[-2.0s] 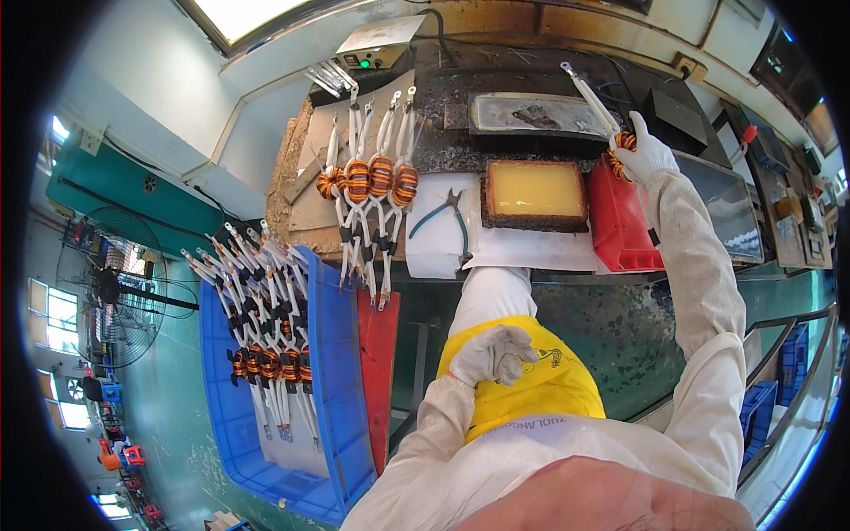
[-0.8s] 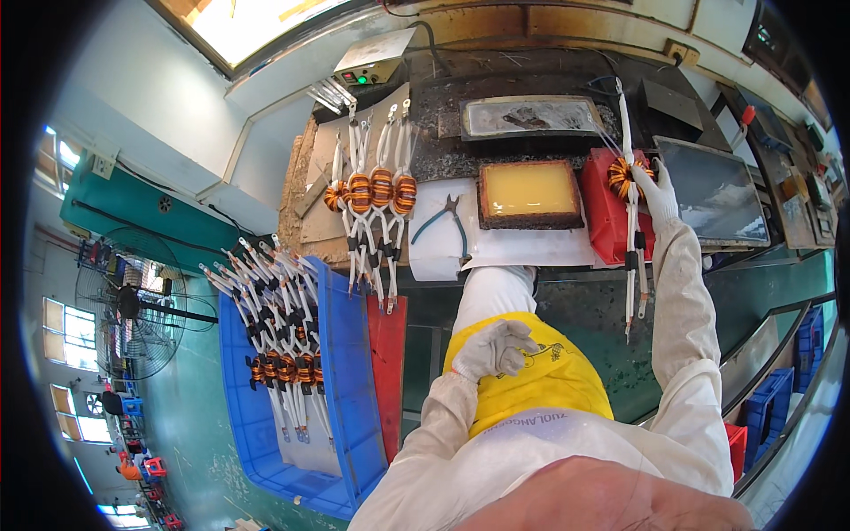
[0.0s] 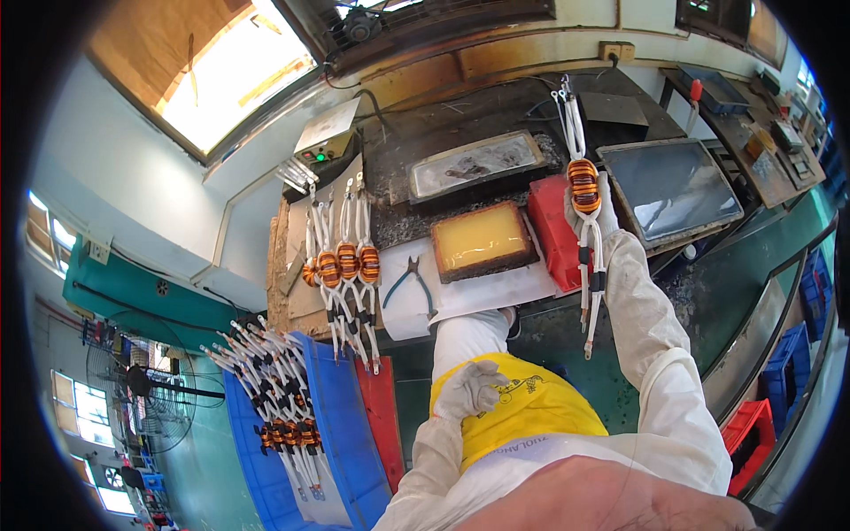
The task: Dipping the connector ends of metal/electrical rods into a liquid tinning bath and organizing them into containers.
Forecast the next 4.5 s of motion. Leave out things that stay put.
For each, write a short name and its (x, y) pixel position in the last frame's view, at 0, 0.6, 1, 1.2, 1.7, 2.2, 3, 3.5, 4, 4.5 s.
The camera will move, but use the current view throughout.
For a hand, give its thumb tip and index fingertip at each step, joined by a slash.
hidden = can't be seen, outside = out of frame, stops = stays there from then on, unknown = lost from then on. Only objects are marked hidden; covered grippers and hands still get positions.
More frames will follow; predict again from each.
copper toroidal coil with white leads: (583, 187) (583, 190) (581, 189) (579, 189) (546, 186) (350, 250) (314, 280) (322, 285) stops
left hand: (466, 363)/(491, 368) (473, 361)/(499, 366) (550, 253)/(554, 238) (588, 218)/(566, 197) (557, 195)/(545, 181) (368, 259)/(346, 253) (335, 283)/(311, 288) (342, 292)/(317, 294) stops
right hand: (604, 175)/(580, 177) (602, 176)/(576, 179) (600, 176)/(575, 179) (601, 177)/(570, 181) (599, 171)/(562, 177) (589, 170)/(561, 176) (593, 172)/(570, 176) stops

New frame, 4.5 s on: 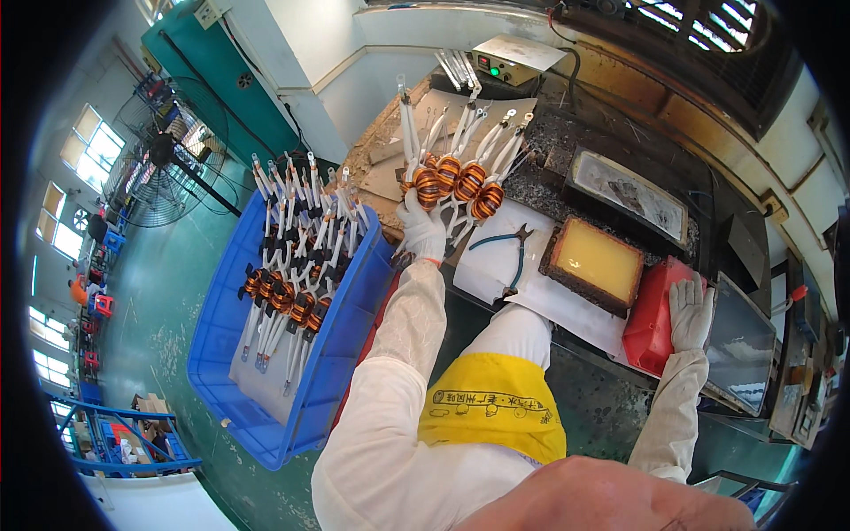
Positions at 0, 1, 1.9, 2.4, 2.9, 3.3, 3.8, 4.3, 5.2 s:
copper toroidal coil with white leads: (424, 187) (471, 201) (435, 175) stops
copper toroidal coil with white leads: (317, 313) (317, 313) (317, 313) (317, 313) (317, 313) (317, 313) (304, 323) (310, 321) (325, 400)
left hand: (435, 207)/(413, 191) (468, 221)/(460, 200) (438, 196)/(431, 173) (433, 214)/(428, 180) (398, 258)/(396, 240) (323, 309)/(315, 302) (321, 332)/(308, 322) (321, 329)/(313, 326) (304, 349)/(295, 348)
right hand: (712, 290)/(695, 274) (712, 291)/(695, 275) (712, 290)/(694, 274) (710, 289)/(693, 273) (709, 285)/(692, 271) (703, 280)/(692, 269) (705, 277)/(697, 267) (706, 278)/(697, 267) (691, 274)/(683, 265)

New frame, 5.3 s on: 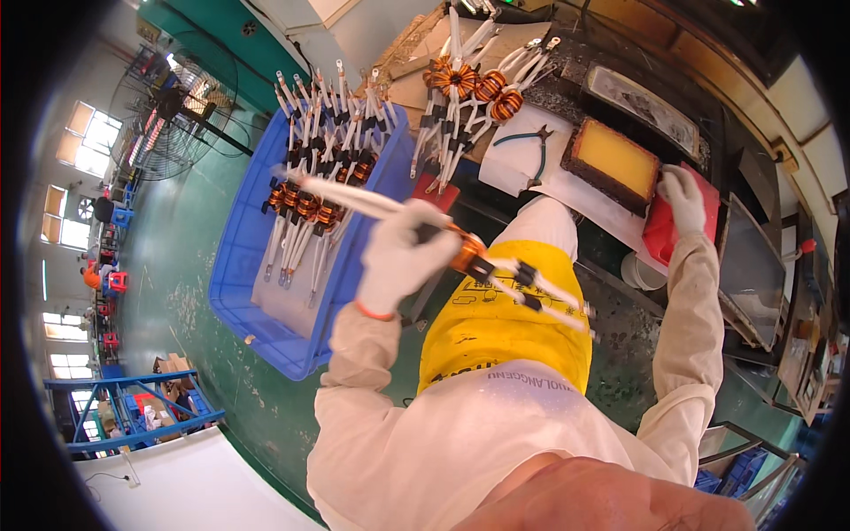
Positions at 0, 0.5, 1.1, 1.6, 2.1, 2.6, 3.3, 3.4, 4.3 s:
copper toroidal coil with white leads: (462, 251) (535, 252) (535, 257) (534, 257) (537, 258) (530, 257) (523, 260) (525, 258) (677, 241)
left hand: (450, 235)/(443, 228) (537, 263)/(537, 235) (488, 218)/(491, 219) (469, 204)/(478, 210) (471, 205)/(478, 222) (426, 184)/(452, 205) (416, 201)/(453, 218) (417, 198)/(454, 216) (548, 231)/(558, 243)
right hand: (668, 178)/(665, 171) (526, 275)/(539, 235) (523, 268)/(540, 238) (523, 268)/(539, 238) (523, 268)/(538, 238) (520, 270)/(535, 239) (516, 273)/(529, 240) (517, 274)/(532, 237) (664, 244)/(692, 209)

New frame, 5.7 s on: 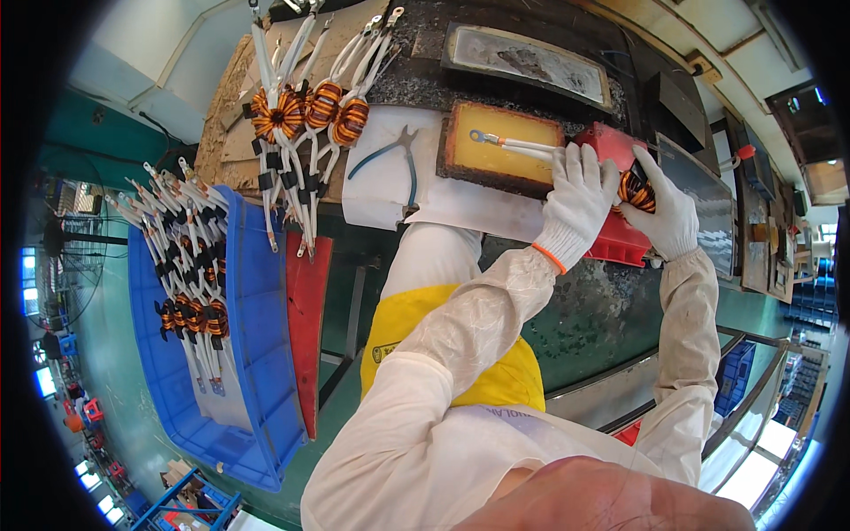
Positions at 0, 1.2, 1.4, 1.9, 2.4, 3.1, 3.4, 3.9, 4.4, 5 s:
copper toroidal coil with white leads: (636, 190) (638, 188) (632, 187) (627, 156) (620, 143) (618, 137) (618, 135) stops
left hand: (597, 187)/(602, 160) (598, 188)/(604, 159) (596, 202)/(603, 162) (494, 323)/(512, 304) (442, 284)/(476, 293) (431, 279)/(472, 289) stops
right hand: (628, 206)/(637, 149) (630, 206)/(638, 147) (627, 205)/(633, 148) (622, 160)/(641, 110) (612, 133)/(630, 95) (611, 131)/(626, 89) (612, 133)/(626, 89) (607, 124)/(616, 84) stops

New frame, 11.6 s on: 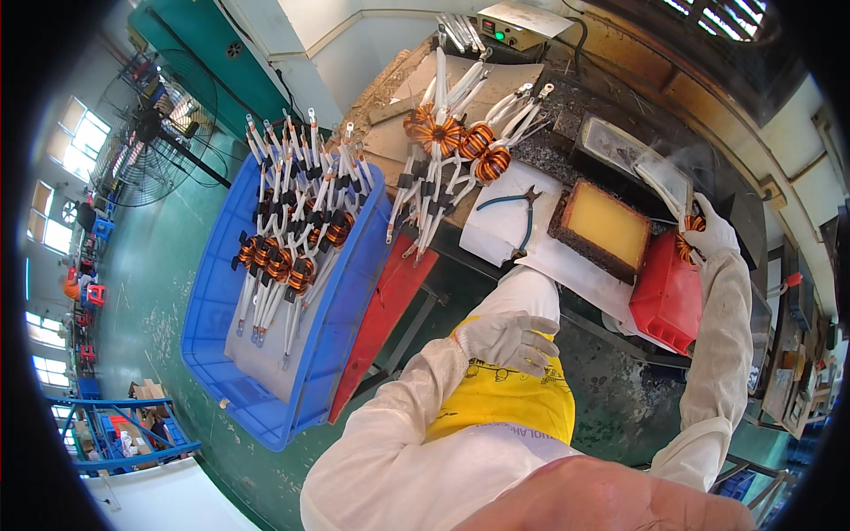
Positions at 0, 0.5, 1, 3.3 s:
right hand: (688, 233)/(700, 195) (687, 231)/(698, 195) (685, 231)/(695, 195) (698, 240)/(721, 208)

